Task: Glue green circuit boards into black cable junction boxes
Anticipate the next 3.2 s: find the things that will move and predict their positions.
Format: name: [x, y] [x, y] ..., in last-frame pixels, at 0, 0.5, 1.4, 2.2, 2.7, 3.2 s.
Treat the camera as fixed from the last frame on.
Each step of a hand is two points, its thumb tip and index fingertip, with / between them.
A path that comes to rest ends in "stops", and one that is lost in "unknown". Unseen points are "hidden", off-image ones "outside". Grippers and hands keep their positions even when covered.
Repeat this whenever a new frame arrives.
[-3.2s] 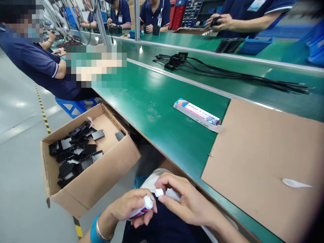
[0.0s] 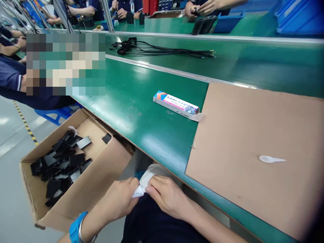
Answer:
white glue tube: [138, 192] [139, 193] [136, 194] [136, 191] [123, 183] [116, 194]
small white tube cap: [147, 191] [148, 192] [148, 190] [147, 188] [142, 173] hidden
left hand: [137, 193]/[135, 194] [135, 191]/[134, 194] [135, 191]/[134, 193] [130, 188]/[131, 192] [121, 184]/[122, 186] [119, 192]/[119, 193]
right hand: [148, 188]/[151, 194] [146, 181]/[153, 201] [149, 193]/[148, 192] [148, 191]/[142, 186] [141, 175]/[140, 172] [128, 136]/[129, 135]

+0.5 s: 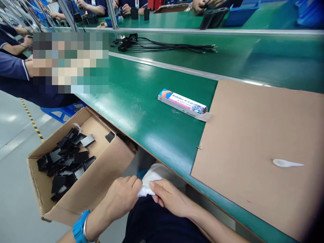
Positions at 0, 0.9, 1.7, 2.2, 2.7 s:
white glue tube: [142, 192] [139, 193] [140, 190] [126, 181] [119, 192]
small white tube cap: [151, 192] [152, 190] [150, 189] [145, 173] hidden
left hand: [138, 190]/[137, 193] [138, 191]/[137, 192] [133, 187]/[134, 191] [124, 183]/[125, 185] [122, 190]/[122, 191]
right hand: [149, 181]/[156, 201] [153, 193]/[151, 192] [152, 191]/[146, 186] [144, 175]/[143, 171] [131, 134]/[132, 133]

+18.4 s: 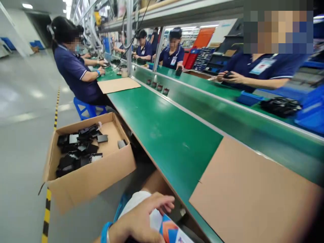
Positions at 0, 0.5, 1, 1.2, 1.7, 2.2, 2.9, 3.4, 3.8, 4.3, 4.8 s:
black plastic junction box shell: hidden hidden hidden hidden hidden [82, 144] [76, 139] [138, 139] [192, 138] [195, 143] [195, 143]
black plastic junction box shell: hidden hidden hidden hidden hidden hidden hidden hidden [185, 134] [183, 143] [258, 228]
black plastic junction box shell: hidden hidden hidden hidden hidden hidden hidden [163, 121] [215, 159] stops
black plastic junction box shell: hidden hidden hidden hidden hidden hidden hidden hidden [310, 118] [320, 138] outside
black plastic junction box shell: hidden hidden hidden hidden hidden hidden hidden [174, 112] [237, 164] [250, 172] [256, 202]

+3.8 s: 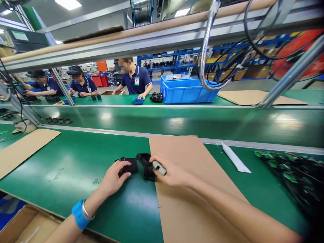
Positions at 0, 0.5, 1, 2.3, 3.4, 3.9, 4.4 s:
black plastic junction box shell: [120, 169] [121, 185] [192, 214] [209, 218] hidden hidden hidden
black plastic junction box shell: [149, 173] [151, 173] [151, 173] [187, 176] [183, 162] hidden hidden
black plastic junction box shell: [143, 160] [160, 153] [175, 154] [236, 157] [321, 155] outside outside
black plastic junction box shell: [159, 167] [167, 163] [181, 186] [196, 194] [184, 170] hidden hidden
left hand: [128, 173]/[131, 164] [122, 198]/[130, 187] outside [170, 160]/[177, 161] [182, 152]/[180, 148] unknown
right hand: [160, 173]/[152, 167] [172, 169]/[164, 163] [169, 168]/[159, 164] [211, 208]/[189, 182] [194, 196]/[191, 187] outside unknown

